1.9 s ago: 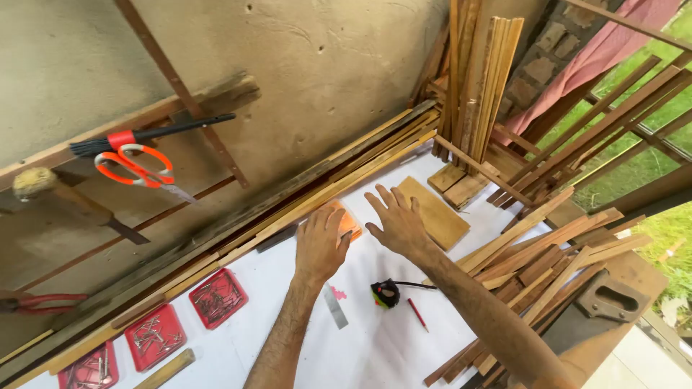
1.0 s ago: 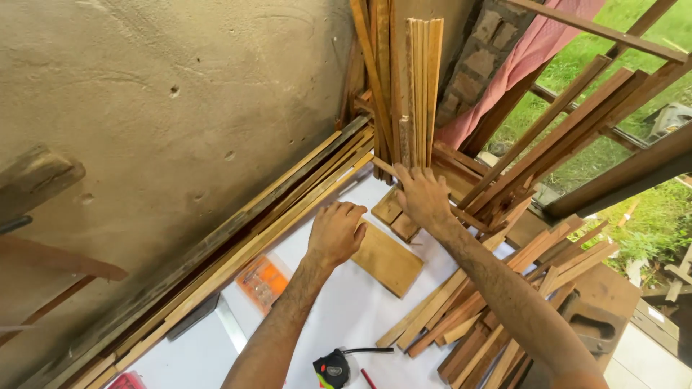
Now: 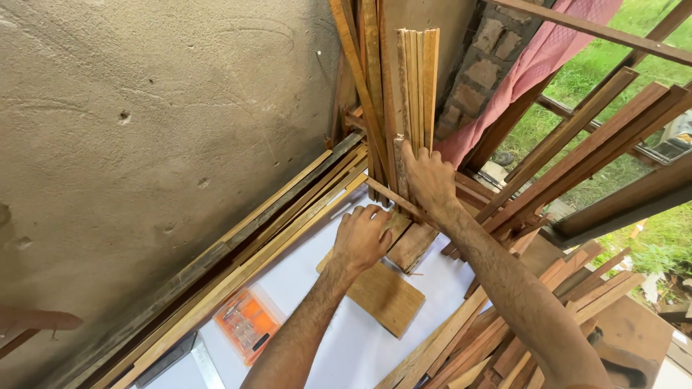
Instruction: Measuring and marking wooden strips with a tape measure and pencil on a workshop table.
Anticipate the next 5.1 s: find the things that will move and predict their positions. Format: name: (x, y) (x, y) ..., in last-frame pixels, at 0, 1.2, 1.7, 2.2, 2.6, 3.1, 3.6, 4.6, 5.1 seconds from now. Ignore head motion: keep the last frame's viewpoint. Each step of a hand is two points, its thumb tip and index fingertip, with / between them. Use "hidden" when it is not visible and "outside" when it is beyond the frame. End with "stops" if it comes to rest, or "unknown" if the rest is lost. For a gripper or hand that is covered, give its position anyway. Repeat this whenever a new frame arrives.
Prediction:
bundle of long wooden strips: (417, 113) (415, 125) (417, 114) (422, 109) (427, 111) (422, 126) (403, 190) (390, 252) (390, 245)
left hand: (389, 233)/(387, 219) (396, 190)/(390, 166) (402, 173)/(393, 150) (403, 176)/(397, 139) (402, 185)/(398, 147) (416, 195)/(404, 153) (414, 239)/(389, 202) (399, 281)/(387, 250) (401, 227)/(396, 209)
right hand: (413, 165)/(409, 142) (400, 176)/(406, 134) (405, 162)/(409, 125) (408, 160)/(415, 124) (407, 162)/(439, 128) (415, 165)/(438, 132) (402, 217)/(411, 177) (395, 261)/(398, 236) (406, 196)/(424, 179)

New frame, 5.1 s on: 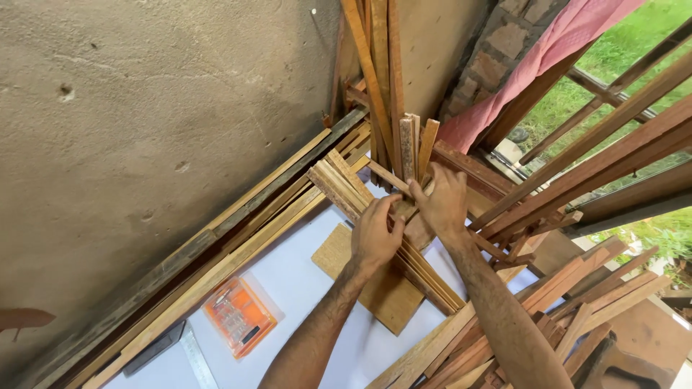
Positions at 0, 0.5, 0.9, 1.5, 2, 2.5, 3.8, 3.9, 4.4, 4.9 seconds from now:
bundle of long wooden strips: (389, 236) (392, 236) (392, 236) (390, 240) (378, 246) (371, 253) (377, 258) (377, 257) (378, 252) (376, 244)
bundle of short wooden strips: (416, 153) (415, 152) (420, 154) (404, 214) (399, 225) (411, 233) stops
left hand: (402, 217)/(398, 196) (409, 195)/(398, 160) (408, 198)/(399, 165) (382, 238)/(362, 236) (372, 250)/(352, 240) (364, 257)/(343, 248) (382, 276)/(371, 254) (383, 272)/(375, 255) (371, 261)/(364, 233) (367, 252)/(368, 237)
right hand: (411, 181)/(433, 163) (406, 170)/(421, 152) (414, 170)/(426, 154) (405, 231)/(410, 211) (398, 246)/(399, 228) (383, 265)/(385, 250) (392, 259)/(392, 251) (392, 258)/(392, 250) (396, 255)/(397, 238) (403, 247)/(395, 237)

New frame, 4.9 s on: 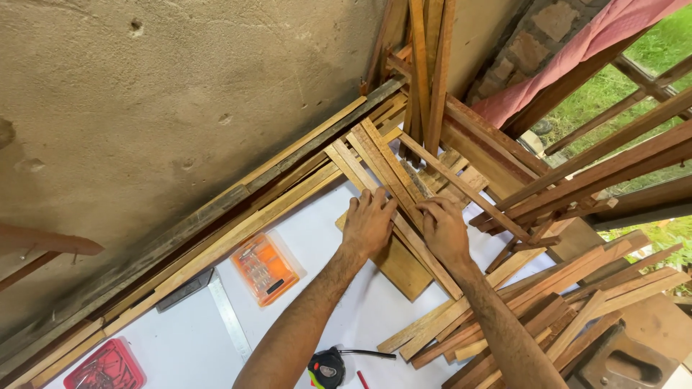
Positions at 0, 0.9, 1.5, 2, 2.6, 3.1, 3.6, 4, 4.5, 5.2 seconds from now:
black and green tape measure: (327, 368) (327, 368) (327, 368) (327, 368) (327, 368) (327, 368) (327, 368) (336, 386) (313, 380) outside
single light wooden strip: (407, 182) (407, 192) (361, 249) (284, 338) outside (256, 386) (247, 386) (272, 377) outside outside
left hand: (390, 218)/(391, 203) (394, 230)/(397, 207) (334, 247)/(347, 230) (272, 327)/(264, 318) outside (251, 385)/(242, 371) (252, 386)/(245, 376) (274, 380)/(267, 369) outside outside
right hand: (427, 214)/(420, 204) (423, 209)/(424, 199) (374, 252)/(374, 235) (308, 329)/(306, 314) outside/(274, 370) (278, 378)/(272, 359) (291, 378)/(285, 356) outside/(314, 379) outside/(294, 383) outside

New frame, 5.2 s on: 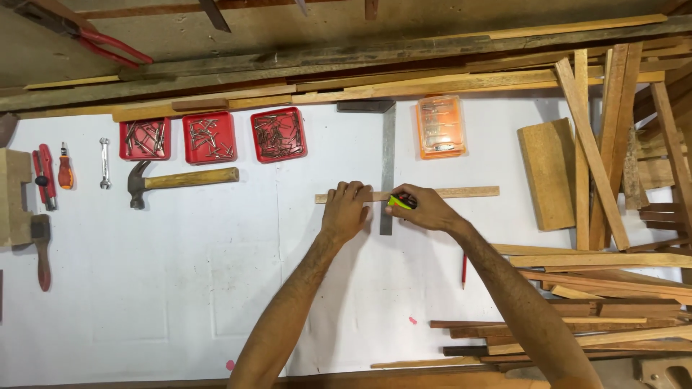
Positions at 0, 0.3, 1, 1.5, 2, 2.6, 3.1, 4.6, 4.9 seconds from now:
black and green tape measure: (402, 201) (403, 204) (319, 210) (263, 212) (225, 233) (225, 233) (254, 207) (249, 217) (276, 195)
single light wooden strip: (407, 194) (391, 194) (280, 202) (235, 206) (229, 205) (229, 205) (229, 205) (235, 205) (238, 204)
left hand: (366, 209)/(369, 189) (349, 209)/(349, 202) (266, 224)/(261, 214) (231, 226)/(226, 215) (229, 241)/(231, 238) (218, 244)/(220, 236) (189, 246)/(190, 247) (223, 237)/(222, 228) (224, 238)/(221, 228)
right hand: (387, 211)/(394, 200) (387, 213)/(395, 199) (303, 222)/(313, 209) (247, 229)/(258, 208) (217, 254)/(215, 232) (214, 258)/(215, 226) (249, 220)/(249, 209) (246, 230)/(249, 217) (275, 209)/(277, 196)

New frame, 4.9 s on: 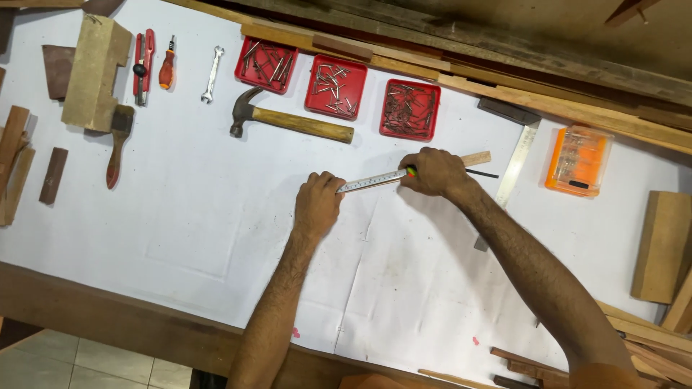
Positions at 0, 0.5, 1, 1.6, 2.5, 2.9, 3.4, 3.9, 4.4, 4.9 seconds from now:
black and green tape measure: (412, 171) (475, 157) (500, 145) (501, 145) (502, 145) (521, 140) (519, 136) (520, 137) (520, 140) (526, 150)
single light wooden strip: (401, 175) (411, 177) (416, 173) (400, 177) (398, 176) (400, 175) (397, 175) stops
left hand: (342, 195)/(342, 184) (347, 196)/(347, 185) (350, 192)/(349, 184) (445, 168)/(440, 158) (465, 164)/(462, 157) (463, 164)/(460, 157) (464, 163)/(459, 153) (465, 162)/(462, 149) (465, 160)/(461, 148) (464, 161)/(460, 155)
right hand: (403, 184)/(405, 170) (464, 165)/(467, 160) (485, 157)/(495, 148) (487, 155)/(495, 146) (495, 158)/(495, 148) (513, 150)/(512, 143) (510, 146)/(513, 142) (511, 144)/(516, 139) (511, 144)/(519, 136) (516, 153)/(521, 145)

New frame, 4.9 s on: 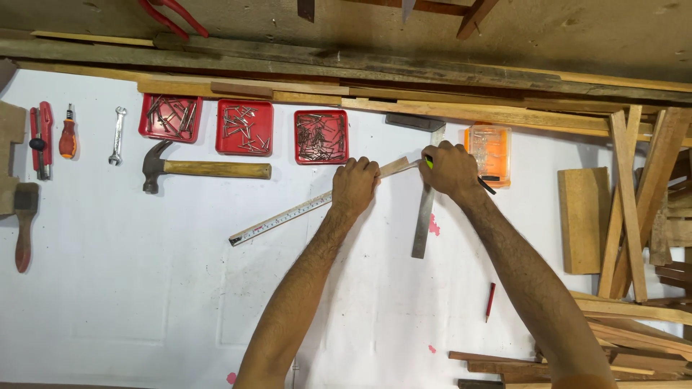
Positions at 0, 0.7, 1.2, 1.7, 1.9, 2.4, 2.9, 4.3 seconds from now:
black and green tape measure: (429, 161) (440, 216) (497, 235) (486, 248) (494, 265) (573, 262) (580, 263) (516, 249)
single light wooden strip: (320, 202) (334, 205) (334, 205) (334, 205) (334, 205) (334, 205) (334, 205) (322, 195)
left hand: (378, 180)/(373, 176) (392, 225)/(379, 225) (378, 232)/(377, 228) (454, 248)/(453, 231) (483, 254)/(477, 239) (537, 272)/(530, 256) (554, 267)/(549, 247) (283, 205)/(289, 190)
right hand: (421, 165)/(426, 158) (421, 228)/(427, 216) (471, 244)/(472, 225) (461, 259)/(465, 238) (472, 278)/(472, 249) (536, 264)/(569, 248) (550, 263)/(577, 252) (376, 195)/(374, 185)

